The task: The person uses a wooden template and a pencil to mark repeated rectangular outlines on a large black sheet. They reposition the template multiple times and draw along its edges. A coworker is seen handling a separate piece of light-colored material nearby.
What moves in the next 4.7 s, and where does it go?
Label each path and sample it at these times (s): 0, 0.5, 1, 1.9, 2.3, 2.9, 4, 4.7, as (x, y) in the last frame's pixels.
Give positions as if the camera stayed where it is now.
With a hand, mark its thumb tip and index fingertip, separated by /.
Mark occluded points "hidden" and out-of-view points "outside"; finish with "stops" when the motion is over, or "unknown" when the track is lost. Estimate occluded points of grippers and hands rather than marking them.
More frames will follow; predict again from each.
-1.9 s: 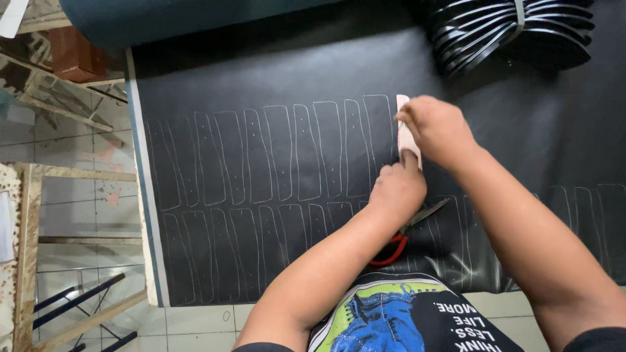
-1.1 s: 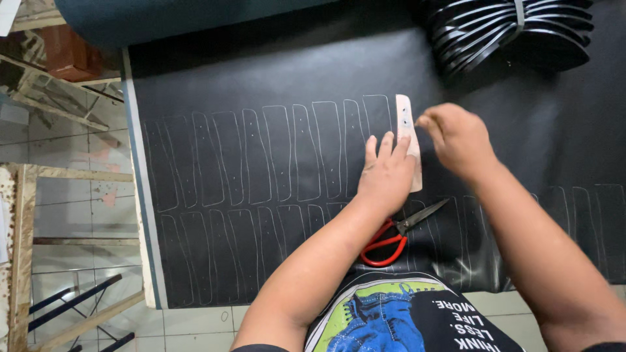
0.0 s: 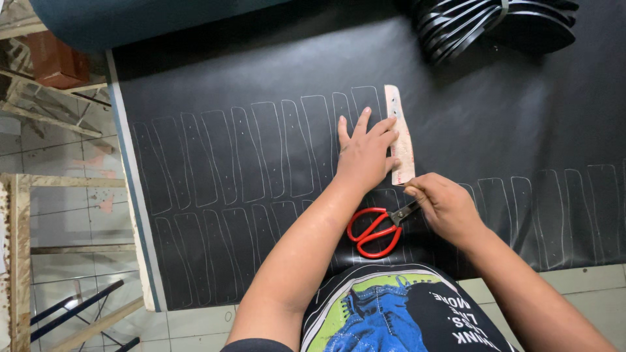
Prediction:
pale tapered wooden template: (400, 136) (398, 135) (400, 136) (402, 138) (402, 138) (400, 138) (430, 135) (426, 133)
thin yellow pencil: (406, 185) (407, 164) (407, 144) (416, 101) (437, 96) (418, 117) (448, 116) (445, 135)
left hand: (396, 165)/(396, 135) (382, 143)/(394, 136) (397, 162)/(396, 135) (397, 163)/(396, 136) (398, 164)/(395, 135) (401, 161)/(386, 120) (416, 155)/(408, 122) (421, 157)/(414, 119)
right hand: (407, 191)/(409, 186) (398, 156)/(403, 151) (409, 148)/(411, 143) (409, 100)/(405, 100) (423, 98)/(421, 103) (406, 130)/(407, 128) (439, 122)/(441, 117) (439, 156)/(437, 126)

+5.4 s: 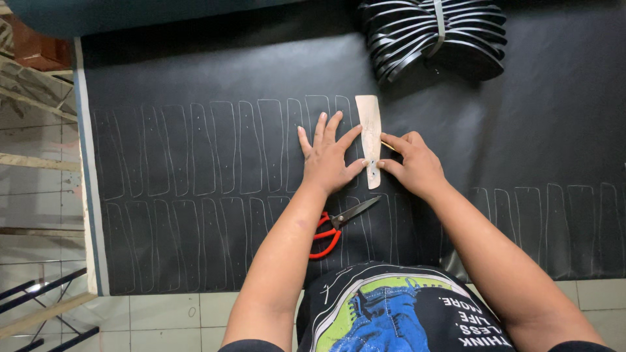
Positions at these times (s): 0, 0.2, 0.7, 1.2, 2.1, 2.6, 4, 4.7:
thin yellow pencil: (388, 146) (388, 146) (387, 146) (388, 138) hidden hidden (386, 179) hidden
left hand: (365, 164)/(360, 127) (365, 163)/(360, 128) (363, 163)/(359, 129) (370, 161)/(372, 148) (384, 161)/(374, 148) (381, 162)/(376, 154) (373, 173)/(375, 148) (372, 176)/(376, 145)
right hand: (381, 164)/(382, 136) (380, 165)/(383, 136) (380, 165)/(382, 137) (380, 157)/(383, 133) (357, 119)/(362, 117) (359, 89)/(361, 86) (390, 183)/(389, 178) (379, 196)/(378, 188)

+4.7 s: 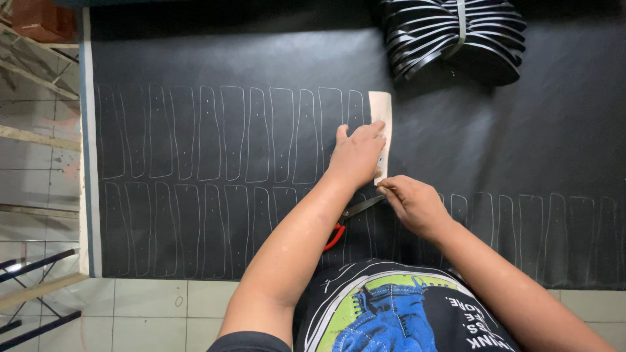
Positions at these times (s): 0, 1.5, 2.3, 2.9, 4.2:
pale tapered wooden template: (382, 138) (379, 140) (364, 110) (405, 145) (401, 144)
thin yellow pencil: hidden (386, 172) (434, 162) (426, 158) (424, 164)
left hand: (375, 173)/(382, 142) (373, 149)/(379, 143) (353, 138)/(347, 134) (391, 177)/(395, 139) (389, 174)/(393, 137)
right hand: (383, 192)/(382, 185) (390, 175)/(389, 168) (426, 167)/(416, 160) (410, 164)/(419, 158) (410, 171)/(411, 154)

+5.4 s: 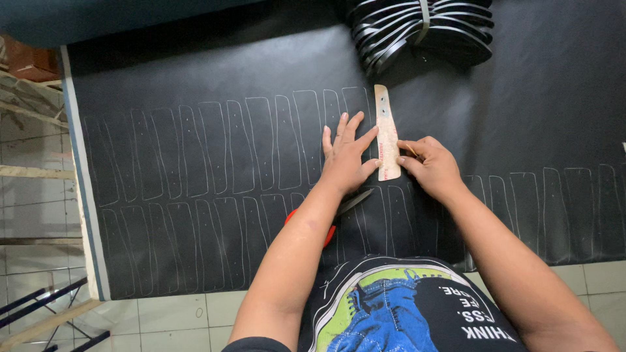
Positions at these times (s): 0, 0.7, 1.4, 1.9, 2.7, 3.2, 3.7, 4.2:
thin yellow pencil: (412, 152) hidden hidden hidden (390, 89) (410, 166) (403, 174) (386, 178)
left hand: (378, 165)/(378, 129) (414, 166)/(402, 147) (428, 183)/(426, 161) (413, 144)/(380, 120) (393, 157)/(392, 138) (389, 164)/(385, 137) (388, 163)/(382, 144) (385, 152)/(385, 141)
right hand: (400, 160)/(399, 144) (392, 123)/(392, 118) (377, 157)/(382, 157) (379, 87)/(377, 83) (394, 87)/(396, 84) (413, 169)/(414, 164) (407, 178)/(408, 172) (389, 184)/(387, 177)

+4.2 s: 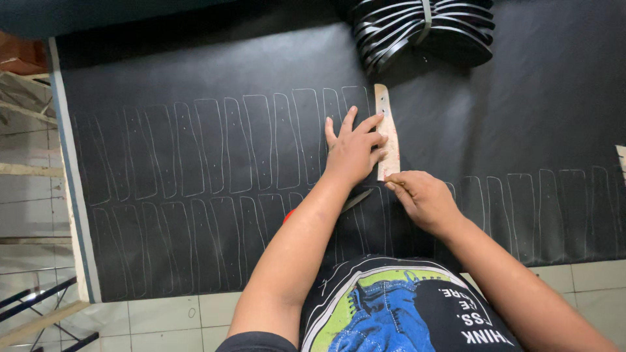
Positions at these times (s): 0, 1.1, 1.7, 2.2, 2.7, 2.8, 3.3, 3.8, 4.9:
pale tapered wooden template: (388, 133) (386, 131) (390, 129) (420, 137) (409, 128) stops
thin yellow pencil: (386, 181) (394, 97) (415, 156) (445, 148) (429, 147) (427, 147) (428, 147) (428, 148) hidden
left hand: (384, 154)/(385, 144) (384, 155)/(383, 143) (393, 148)/(368, 135) (409, 141)/(419, 116) (403, 161)/(398, 122) (402, 161)/(398, 121) (403, 161)/(398, 122) (404, 161)/(399, 122) (420, 159)/(408, 135)
right hand: (389, 187)/(387, 180) (395, 100)/(395, 96) (411, 160)/(398, 158) (431, 154)/(429, 158) (415, 153)/(418, 136) (415, 154)/(419, 136) (415, 155)/(419, 134) (415, 153)/(418, 135) (415, 115)/(415, 111)

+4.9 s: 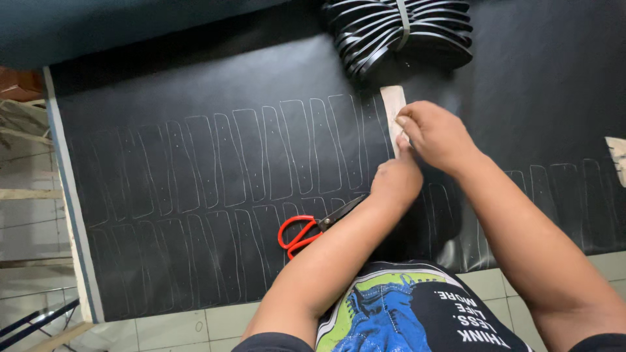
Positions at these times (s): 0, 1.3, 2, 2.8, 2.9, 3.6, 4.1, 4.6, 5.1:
thin yellow pencil: hidden (385, 91) (406, 84) (416, 175) (415, 178) (408, 168) (409, 152) (411, 165) hidden
left hand: (411, 162)/(398, 138) (410, 161)/(405, 154) (404, 162)/(403, 155) (401, 171)/(401, 147) (400, 171)/(401, 146) (391, 150)/(399, 149) (394, 146)/(397, 146) (393, 146)/(397, 145) (402, 167)/(396, 143)
right hand: (400, 120)/(400, 115) (385, 87)/(388, 86) (409, 78)/(413, 76) (421, 180)/(423, 175) (417, 183)/(420, 177) (410, 174)/(411, 168) (418, 151)/(419, 148) (419, 164)/(419, 159) (431, 181)/(425, 186)

